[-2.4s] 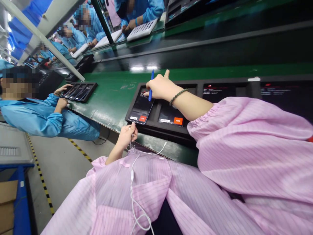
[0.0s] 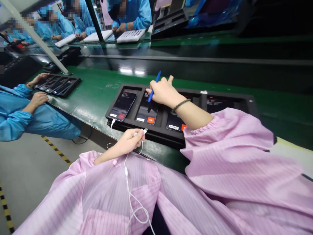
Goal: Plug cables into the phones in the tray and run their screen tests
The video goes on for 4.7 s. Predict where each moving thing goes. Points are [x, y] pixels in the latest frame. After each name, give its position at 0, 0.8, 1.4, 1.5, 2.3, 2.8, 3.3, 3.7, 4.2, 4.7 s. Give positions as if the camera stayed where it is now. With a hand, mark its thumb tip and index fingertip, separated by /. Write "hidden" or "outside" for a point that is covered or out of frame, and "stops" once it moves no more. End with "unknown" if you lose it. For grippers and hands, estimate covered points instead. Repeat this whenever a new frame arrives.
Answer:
blue pen: [154, 87] [164, 71] [152, 93] [153, 93] [159, 83] [177, 87] [178, 85] [194, 80] [185, 86] [180, 91]
white cable bundle: [134, 149] [125, 146] [125, 151] [126, 152] [126, 147] [128, 139] [129, 140] [131, 143] stops
smartphone: [148, 109] [145, 95] [144, 114] [144, 113] [143, 106] stops
smartphone: [176, 120] [176, 120] [176, 120] [176, 120] [176, 120] [170, 108] [171, 108] [175, 104] [176, 110] [175, 114]
left hand: [147, 129]/[141, 140] [136, 127]/[134, 137] [138, 128]/[135, 139] [139, 128]/[136, 138] [136, 125]/[136, 131] [162, 131]/[168, 128] [170, 136]/[166, 143] [171, 137]/[169, 142] [172, 137]/[169, 141] [173, 133]/[171, 137]
right hand: [148, 90]/[151, 90] [147, 76]/[151, 79] [139, 99]/[146, 98] [138, 99]/[146, 98] [147, 89]/[149, 87] [169, 89]/[170, 91] [169, 85]/[171, 87] [181, 79]/[183, 84] [173, 88]/[177, 91] [165, 99]/[174, 96]

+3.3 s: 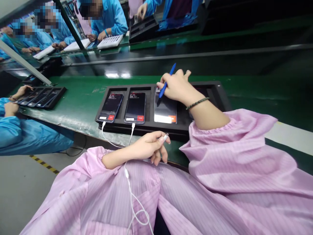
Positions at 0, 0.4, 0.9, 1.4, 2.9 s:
blue pen: [167, 82] [182, 75] [174, 82] [169, 87] [185, 75]
smartphone: [165, 106] [169, 101] [170, 108] stops
left hand: [170, 136]/[167, 143] [171, 136]/[169, 142] [172, 136]/[169, 141] [172, 132]/[171, 136] [121, 144]/[127, 152]
right hand: [158, 83]/[160, 85] [169, 75]/[172, 81] [162, 86]/[167, 88] [156, 97]/[164, 93] [164, 83]/[169, 81]

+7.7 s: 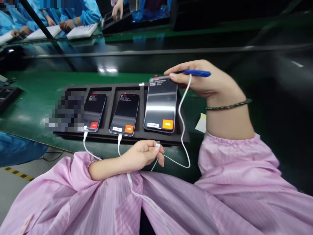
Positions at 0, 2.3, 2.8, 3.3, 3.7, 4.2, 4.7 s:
blue pen: [195, 72] [117, 204] [126, 182] [107, 140] [99, 123] [94, 112] [113, 103]
white cable bundle: [152, 163] [101, 170] [82, 170] [69, 170] [77, 158] [70, 154] [71, 154]
smartphone: [161, 104] [161, 111] stops
left hand: [170, 146]/[161, 154] [99, 158]/[122, 166] unknown
right hand: [166, 79]/[163, 77] [98, 201]/[109, 205] [107, 204]/[90, 210] unknown

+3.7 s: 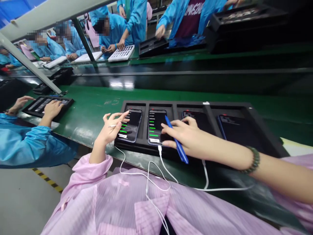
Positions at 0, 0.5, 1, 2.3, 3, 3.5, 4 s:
blue pen: [176, 140] [174, 128] [208, 122] outside outside [215, 142] [142, 111]
white cable bundle: [149, 175] [145, 170] [148, 170] hidden [166, 181] [160, 185] [146, 180]
left hand: [122, 122]/[128, 112] [117, 118]/[122, 106] [118, 120]/[123, 108] unknown
right hand: [163, 141]/[163, 137] [159, 130]/[161, 127] [189, 119]/[186, 118] [293, 134]/[284, 135] [269, 151]/[259, 148] [194, 143]/[186, 136] [135, 115]/[140, 114]

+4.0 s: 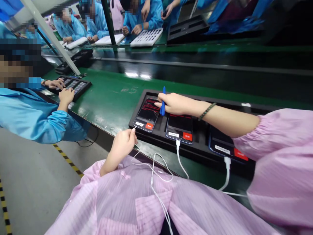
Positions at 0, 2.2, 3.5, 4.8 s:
blue pen: [163, 102] [258, 157] outside outside
white cable bundle: [156, 170] [172, 167] [179, 156] [187, 172]
left hand: [135, 129]/[134, 140] [174, 180]/[172, 177] [187, 199]/[190, 193] [185, 147]/[172, 149]
right hand: [155, 104]/[160, 104] [281, 161]/[208, 149] outside outside

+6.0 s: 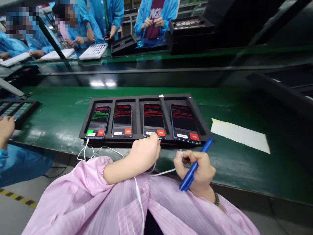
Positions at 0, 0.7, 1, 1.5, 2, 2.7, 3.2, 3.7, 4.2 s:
blue pen: [196, 164] [195, 165] [155, 155] [95, 142] [109, 128] [103, 130] [89, 147] [88, 149] [97, 149]
white cable bundle: [144, 171] [151, 174] [131, 163] [76, 166] [73, 169] [66, 165] [60, 160] [75, 147] [88, 146]
left hand: [157, 142]/[154, 141] [164, 151]/[161, 150] [140, 155]/[133, 157] [72, 177]/[73, 172] [47, 160]/[53, 165] unknown
right hand: [177, 151]/[188, 163] [169, 153]/[186, 173] [136, 151]/[138, 154] [87, 150]/[87, 138] [98, 126]/[99, 123] [91, 135]/[99, 127] [79, 154]/[82, 149] [75, 148]/[82, 145] [83, 151]/[92, 147]

